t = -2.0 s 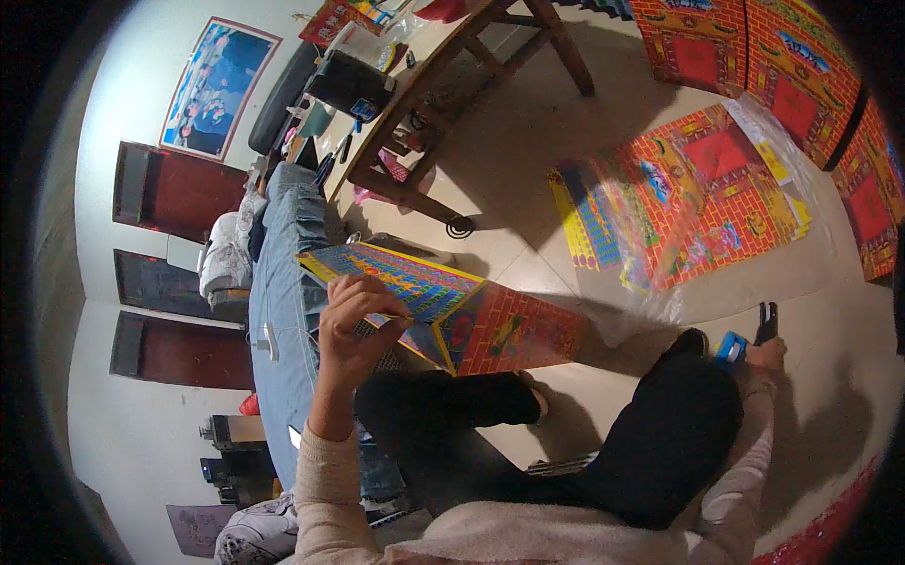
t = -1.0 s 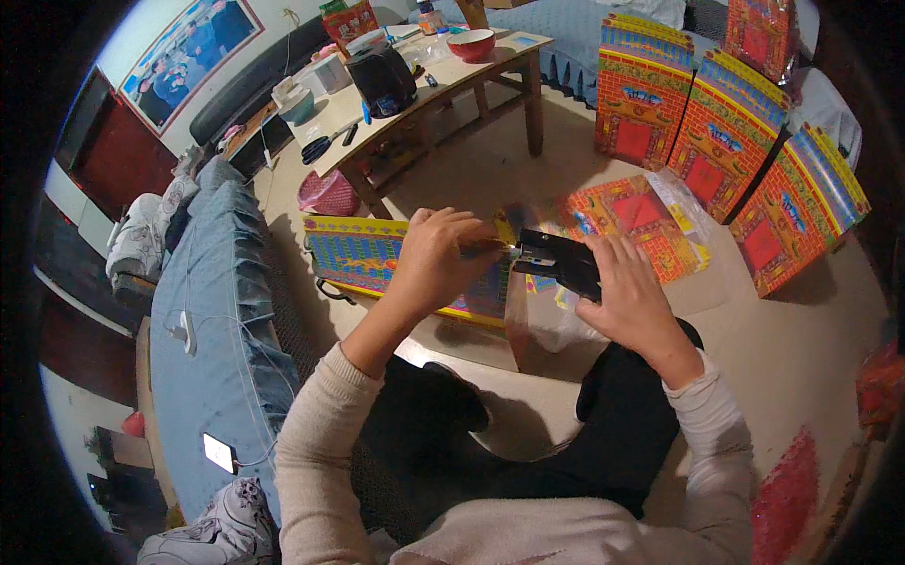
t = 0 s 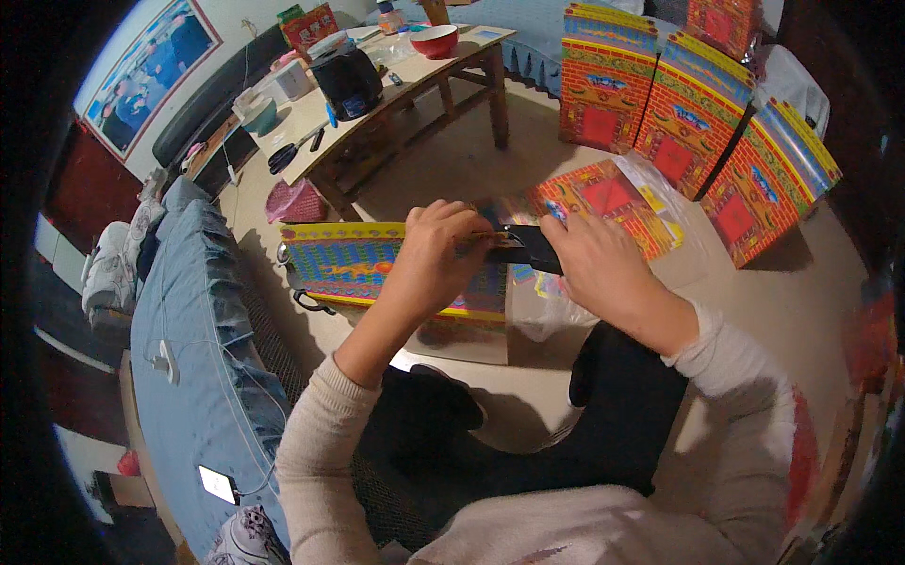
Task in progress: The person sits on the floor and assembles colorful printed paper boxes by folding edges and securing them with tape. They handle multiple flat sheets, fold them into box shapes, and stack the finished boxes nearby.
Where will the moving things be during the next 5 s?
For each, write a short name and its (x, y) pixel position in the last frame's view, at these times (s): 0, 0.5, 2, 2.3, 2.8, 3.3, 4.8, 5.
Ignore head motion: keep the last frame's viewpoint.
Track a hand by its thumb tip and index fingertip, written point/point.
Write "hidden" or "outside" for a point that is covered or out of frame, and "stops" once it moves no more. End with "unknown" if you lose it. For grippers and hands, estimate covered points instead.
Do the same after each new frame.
colorful folded paper house with blue roof: (385, 278) (373, 274) (493, 289) (485, 286) (480, 286) (482, 285) (428, 275) (361, 271)
left hand: (484, 243)/(484, 234) (460, 245)/(461, 238) (440, 274)/(450, 259) (427, 286)/(435, 265) (421, 286)/(433, 264) (424, 284)/(435, 264) (442, 249)/(442, 229) (441, 246)/(441, 230)
right hand: (565, 253)/(561, 234) (548, 262)/(540, 221) (638, 366)/(646, 362) (632, 347)/(635, 347) (627, 349)/(623, 351) (624, 356)/(616, 365) (527, 289)/(531, 279) (511, 283)/(518, 277)

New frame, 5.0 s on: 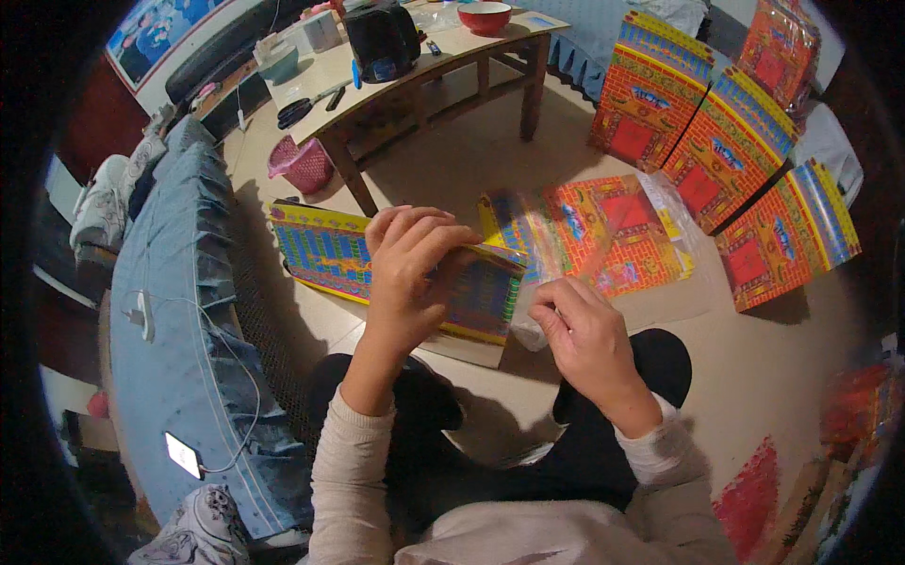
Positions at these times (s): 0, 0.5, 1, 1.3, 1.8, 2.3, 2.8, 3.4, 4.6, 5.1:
colorful folded paper house with blue roof: (368, 268) (371, 274) (373, 276) (378, 270) (375, 275) (377, 274) (376, 276) (369, 273) (465, 275) (452, 284)
left hand: (467, 254)/(471, 238) (477, 261)/(477, 249) (483, 268)/(481, 260) (477, 268)/(479, 258) (477, 267)/(476, 262) (471, 270)/(472, 261) (473, 274)/(474, 264) (462, 274)/(467, 263) (454, 267)/(457, 260) (455, 275)/(459, 267)
right hand: (536, 311)/(545, 306) (526, 304)/(540, 299) (534, 308)/(549, 303) (539, 310)/(550, 306) (539, 316)/(557, 299) (526, 309)/(525, 273) (528, 298)/(523, 271) (514, 308)/(518, 276) (505, 317)/(522, 313) (492, 333)/(518, 302)

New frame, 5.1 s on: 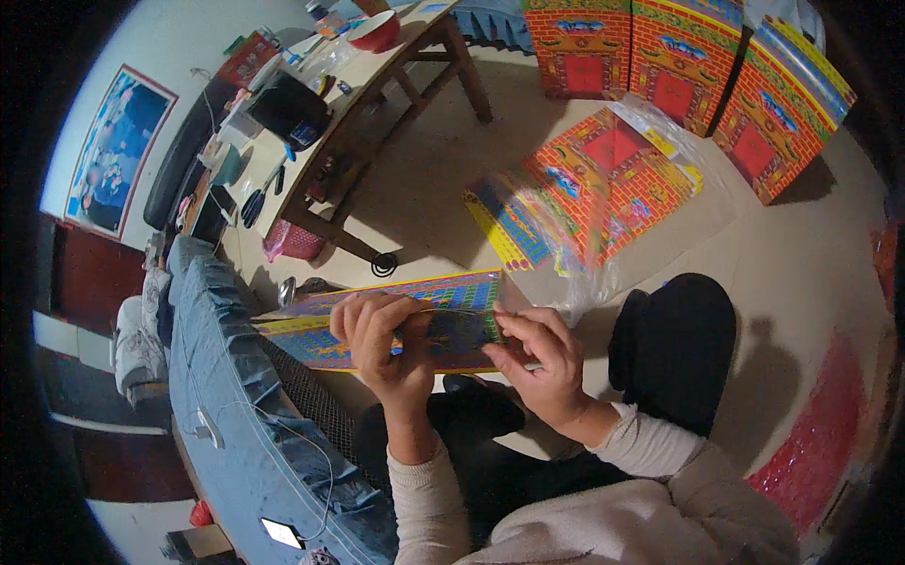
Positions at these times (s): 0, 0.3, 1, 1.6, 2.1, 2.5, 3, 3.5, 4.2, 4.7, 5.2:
colorful folded paper house with blue roof: (424, 325) (417, 326) (422, 327) (419, 339) (416, 347) (414, 346) (414, 347) (406, 346) (405, 344) (408, 344) (400, 346)
left hand: (422, 315)/(418, 311) (425, 317)/(419, 314) (423, 331)/(418, 332) (417, 357)/(415, 349) (414, 369)/(414, 374) (408, 377)/(412, 382) (413, 394)/(408, 384) (424, 413)/(405, 386) (417, 394)/(413, 385) (418, 392)/(410, 385) (432, 401)/(408, 384)
right hand: (488, 351)/(498, 315) (493, 353)/(504, 332) (520, 281)/(508, 269) (499, 306)/(500, 299) (496, 347)/(507, 339) (498, 332)/(508, 322) (505, 351)/(512, 343) (513, 359)/(492, 344) (517, 352)/(511, 346) (512, 351)/(514, 337) (502, 347)/(515, 338)

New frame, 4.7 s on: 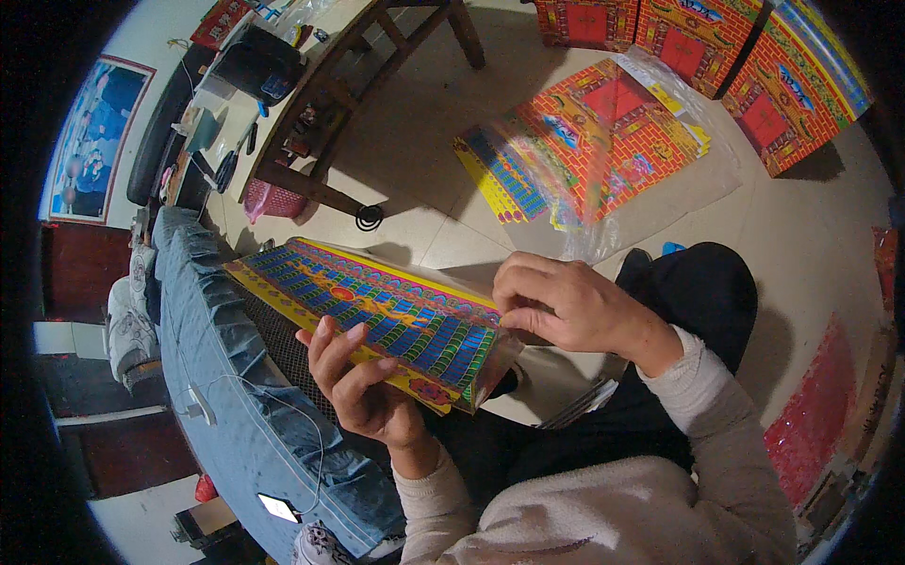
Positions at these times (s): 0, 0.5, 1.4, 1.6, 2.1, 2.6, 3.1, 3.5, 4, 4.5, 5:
colorful folded paper house with blue roof: (385, 318) (388, 314) (385, 310) (386, 311) (384, 310) (384, 308) (391, 305) (398, 305) (388, 315) (393, 323) (396, 325)
left hand: (397, 376)/(389, 366) (413, 387)/(387, 363) (398, 396)/(395, 373) (398, 393)/(395, 371) (394, 389)/(394, 371) (399, 388)/(397, 369) (398, 376)/(398, 372) (406, 375)/(404, 375) (391, 379)/(388, 377) (340, 366)/(320, 350) (595, 514)/(632, 490)
right hand: (504, 322)/(507, 306) (494, 316)/(508, 305) (514, 331)/(484, 307) (510, 333)/(506, 323) (507, 329)/(504, 306) (506, 320)/(505, 308) (506, 322)/(517, 313) (514, 324)/(519, 314) (504, 342)/(495, 329) (718, 236)/(705, 234) (661, 297)/(667, 287)

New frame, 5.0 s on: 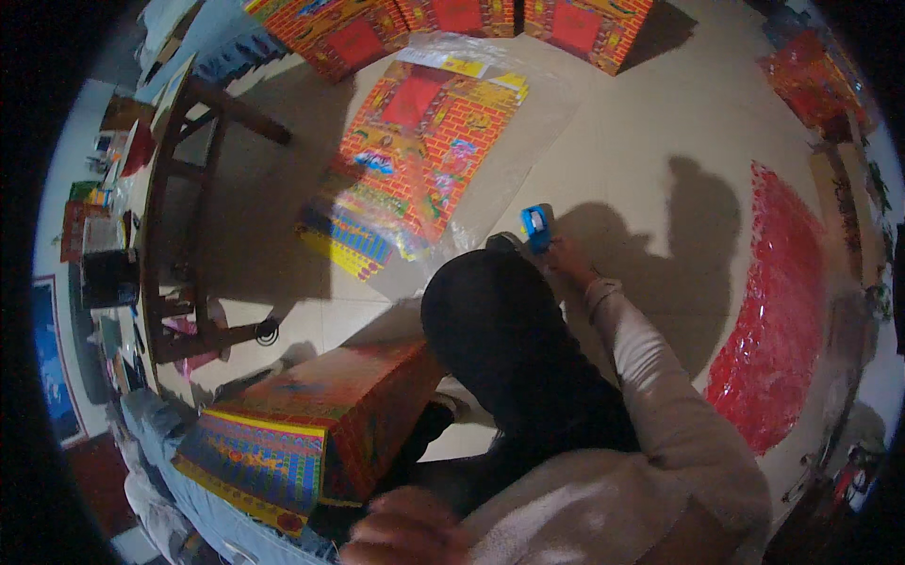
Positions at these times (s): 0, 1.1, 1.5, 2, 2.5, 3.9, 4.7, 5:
colorful folded paper house with blue roof: (308, 431) (308, 431) (308, 431) (308, 431) (308, 431) (294, 430) (286, 434) (286, 434)
left hand: outside outside outside outside/(491, 558) (416, 518)/(393, 525) (380, 478)/(339, 494) stops
right hand: (540, 262)/(541, 248) (542, 266)/(543, 263) (543, 274)/(544, 267) (506, 217)/(504, 198) (319, 417)/(311, 374) (323, 427)/(337, 397) (340, 426)/(323, 413) (342, 422)/(322, 414)

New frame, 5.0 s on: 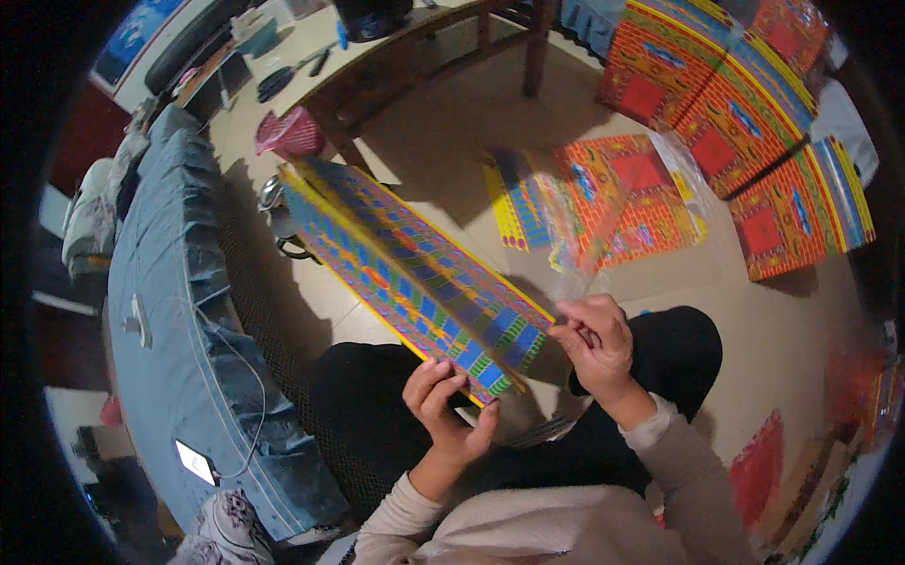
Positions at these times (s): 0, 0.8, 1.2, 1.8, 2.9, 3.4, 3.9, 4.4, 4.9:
colorful folded paper house with blue roof: (417, 282) (413, 268) (397, 277) (423, 209) (436, 265) (452, 276) (505, 263) (508, 261) (519, 268)
left hand: (492, 397)/(456, 380) (507, 399)/(471, 373) (473, 394)/(434, 372) (346, 376)/(294, 357) (533, 365)/(512, 338) (467, 278)/(463, 225) (492, 287)/(516, 231) (488, 284)/(536, 271) (495, 299)/(529, 288)
right hand: (545, 329)/(551, 308) (567, 326)/(565, 281) (377, 244)/(398, 205) (549, 56)/(525, 35) (417, 201)/(400, 205) (390, 213)/(350, 203) (560, 325)/(580, 310) (527, 322)/(554, 296) (512, 328)/(536, 304)

